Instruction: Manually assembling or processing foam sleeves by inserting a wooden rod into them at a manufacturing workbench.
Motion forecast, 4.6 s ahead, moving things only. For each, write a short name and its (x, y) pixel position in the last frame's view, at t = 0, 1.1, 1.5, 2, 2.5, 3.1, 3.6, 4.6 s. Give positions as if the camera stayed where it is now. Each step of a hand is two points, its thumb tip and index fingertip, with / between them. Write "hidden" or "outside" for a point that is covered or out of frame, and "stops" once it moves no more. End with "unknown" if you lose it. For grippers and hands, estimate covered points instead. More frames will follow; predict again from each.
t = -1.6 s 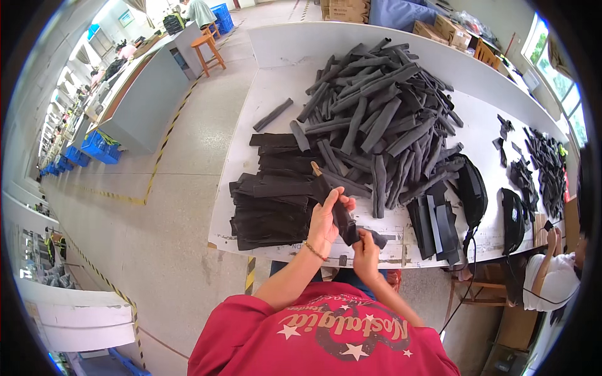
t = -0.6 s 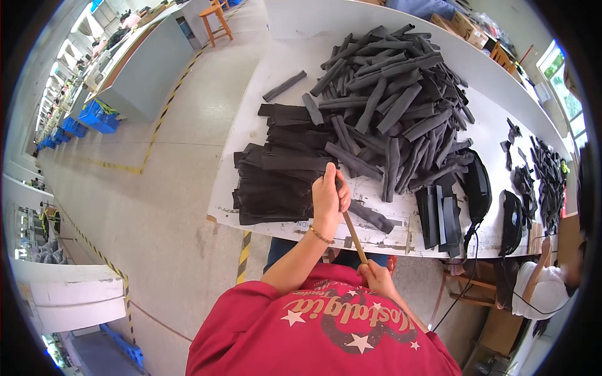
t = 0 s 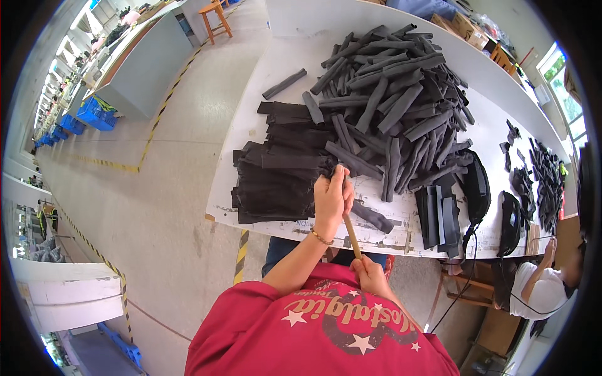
wooden rod: (349, 226) (340, 221) (352, 224) (350, 224) (364, 231) (429, 141) (432, 121) (388, 143)
dark grey sleeve: (337, 175) (326, 171) (327, 165) (326, 167) (344, 186) (376, 200) (392, 187) hidden
left hand: (341, 167)/(350, 178) (324, 158)/(336, 178) (312, 143)/(324, 157) (337, 158)/(341, 164) (322, 134)/(329, 139) (352, 149)/(365, 143) (367, 195)/(369, 199) (325, 164)/(325, 158)
right hand: (356, 261)/(354, 269) (352, 264)/(352, 271) (372, 275)/(371, 286) (370, 268)/(369, 278) (374, 262)/(375, 260) (385, 200)/(388, 202) (408, 174)/(404, 182) (402, 185)/(400, 180)

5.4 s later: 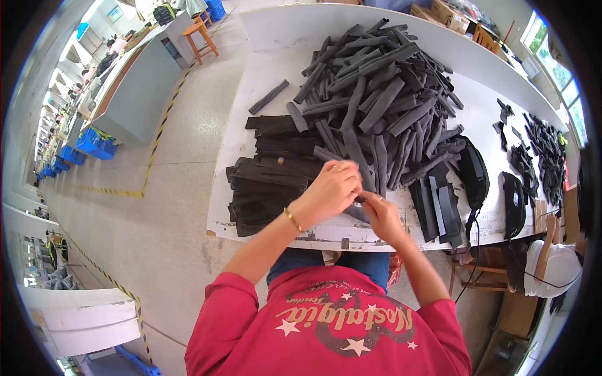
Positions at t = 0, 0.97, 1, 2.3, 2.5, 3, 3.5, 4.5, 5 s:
wooden rod: (325, 181) (340, 226) (340, 221) (432, 136) (469, 102) (423, 118) (391, 110) (366, 191) (350, 191)
dark grey sleeve: (312, 173) (323, 200) (321, 197) (373, 220) (350, 217) (370, 194) (368, 136) stops
left hand: (351, 191)/(352, 181) (292, 158)/(311, 159) (287, 158)/(307, 155) (371, 229)/(364, 245) (355, 229)/(354, 244) (362, 227)/(362, 239) (322, 168)/(323, 164) (313, 168)/(313, 166) (337, 183)/(338, 181)
right hand: (368, 205)/(363, 193) (364, 264)/(362, 264) (365, 261)/(363, 262) (416, 152)/(407, 159) (438, 146)/(429, 154) (389, 158)/(387, 165) (396, 152)/(397, 151) (395, 220)/(394, 218) (376, 214)/(375, 206)

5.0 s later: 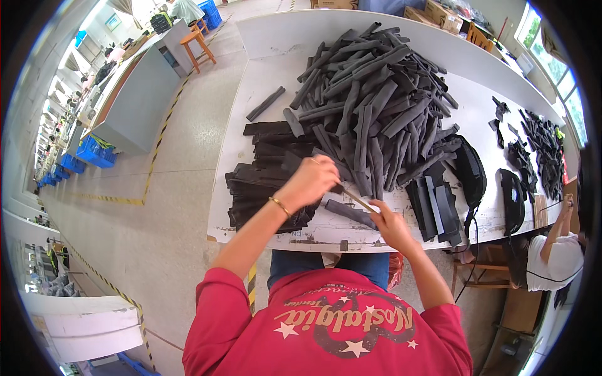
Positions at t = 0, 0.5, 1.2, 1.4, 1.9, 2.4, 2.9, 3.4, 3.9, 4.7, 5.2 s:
wooden rod: (348, 194) (311, 187) (347, 259) (364, 216) (389, 169) (402, 143) (393, 110) (369, 125) (398, 124) (351, 87) (355, 90)
dark grey sleeve: (309, 170) (311, 190) (303, 201) (330, 204) (379, 208) (376, 204) (367, 185) (352, 196) (373, 210) hidden hidden
heap of dark grey sleeves: (374, 102) (374, 102) (374, 102) (374, 102) (374, 102) (374, 102) (374, 102) (374, 102) (374, 102) (375, 77) (364, 82)
left hand: (334, 186)/(336, 184) (301, 177)/(311, 177) (248, 146)/(264, 152) (260, 146)/(276, 147) (374, 204)/(372, 196) (381, 205)/(381, 214) (349, 199)/(347, 198) (345, 177)/(352, 181) (349, 206)/(352, 204) (360, 110)/(339, 91) (351, 112)/(337, 98)
right hand: (373, 215)/(373, 208) (335, 221)/(333, 218) (375, 278)/(376, 282) (385, 252)/(385, 259) (391, 198)/(395, 201) (389, 187)/(388, 188) (387, 157)/(383, 163) (364, 183)/(365, 188) (377, 178)/(379, 182) (377, 120)/(378, 113) (383, 121)/(382, 120)

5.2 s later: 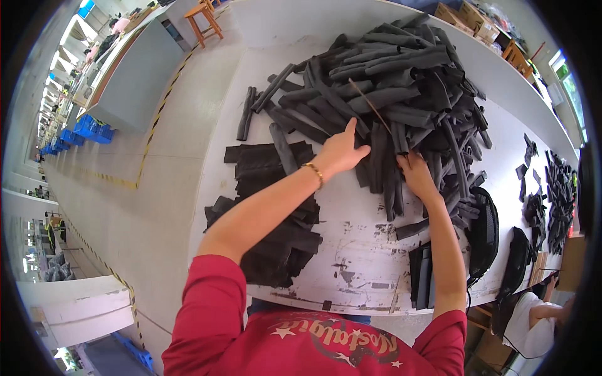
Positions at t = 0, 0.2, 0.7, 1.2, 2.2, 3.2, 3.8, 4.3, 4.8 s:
wooden rod: (374, 111) (367, 163) (353, 201) (374, 202) (348, 199) (325, 243) (318, 271) (326, 274) (338, 282)
dark grey sleeve: hidden hidden hidden hidden hidden (320, 260) (305, 262) (310, 254) (321, 244)
dark grey sleeve: (246, 113) (246, 113) (260, 82) hidden hidden hidden hidden hidden hidden
left hand: (364, 147)/(349, 120) (300, 135)/(300, 135) (294, 101)/(278, 93) (310, 121)/(306, 103) (310, 251)/(308, 246) (320, 271)/(310, 249) (295, 236)/(305, 233) (306, 219)/(311, 206) (299, 237)/(308, 238)
right hand: (402, 159)/(401, 156) (401, 197)/(399, 195) (381, 251)/(377, 248) (384, 249)/(380, 247) (359, 250)/(357, 248) (351, 284)/(350, 283) (330, 302)/(329, 300) (340, 321)/(337, 319) (354, 322)/(350, 320)

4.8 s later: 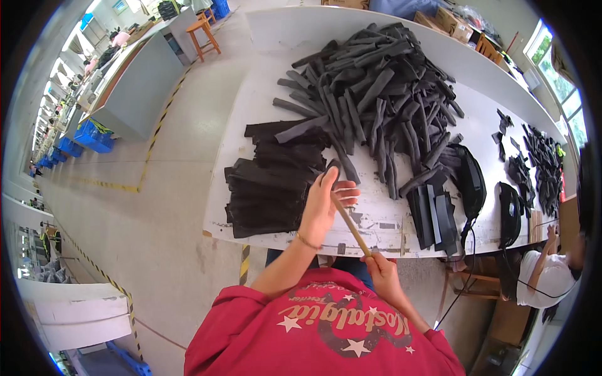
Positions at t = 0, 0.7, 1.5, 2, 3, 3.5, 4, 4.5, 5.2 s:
wooden rod: (348, 221) (325, 164) (424, 113) (381, 112) (368, 159) (364, 198) (365, 196) (350, 180) (337, 222)
dark grey sleeve: (331, 173) (352, 187) (388, 197) (370, 205) hidden hidden hidden hidden hidden
dark grey sleeve: hidden hidden hidden hidden hidden (309, 172) (311, 171) (344, 170) (326, 203)
left hand: (313, 166)/(320, 172) (341, 162)/(345, 167) (381, 227)/(377, 244) (364, 183)/(367, 182) (325, 180)/(326, 178) (327, 166)/(326, 167) (333, 166)/(332, 168) (374, 212)/(372, 208) (316, 169)/(324, 175)
right hand: (370, 259)/(365, 260) (353, 212)/(358, 201) (409, 166)/(402, 173) (385, 170)/(380, 177) (392, 192)/(390, 190) (399, 224)/(395, 225) (399, 223)/(395, 225) (378, 214)/(374, 206) (351, 253)/(348, 249)

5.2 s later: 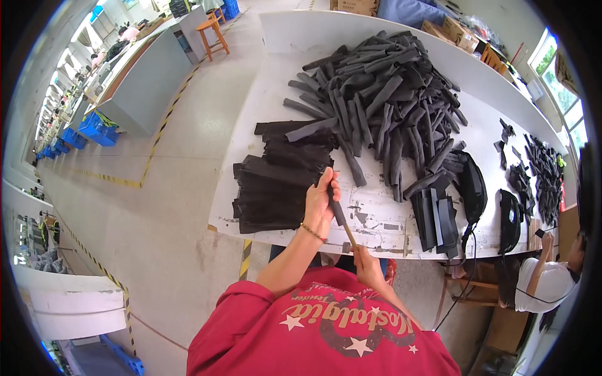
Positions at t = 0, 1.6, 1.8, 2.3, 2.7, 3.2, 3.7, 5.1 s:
wooden rod: (343, 221) (342, 243) (362, 237) (395, 138) (464, 118) (416, 122) (372, 139) (353, 200)
dark grey sleeve: (334, 201) (318, 198) (327, 185) (371, 181) (406, 167) (378, 192) (354, 208) (385, 163)
left hand: (326, 167)/(333, 174) (297, 157)/(307, 157) (303, 140)/(312, 140) (348, 175)/(349, 171) (368, 241)/(363, 256) (363, 206)/(365, 196) (354, 166)/(358, 177) (317, 166)/(319, 165)
right hand: (355, 252)/(352, 249) (368, 280)/(367, 280) (381, 280)/(383, 279) (373, 185)/(375, 192) (429, 147)/(424, 150) (395, 174)/(393, 180) (370, 191)/(368, 198) (380, 227)/(377, 224)

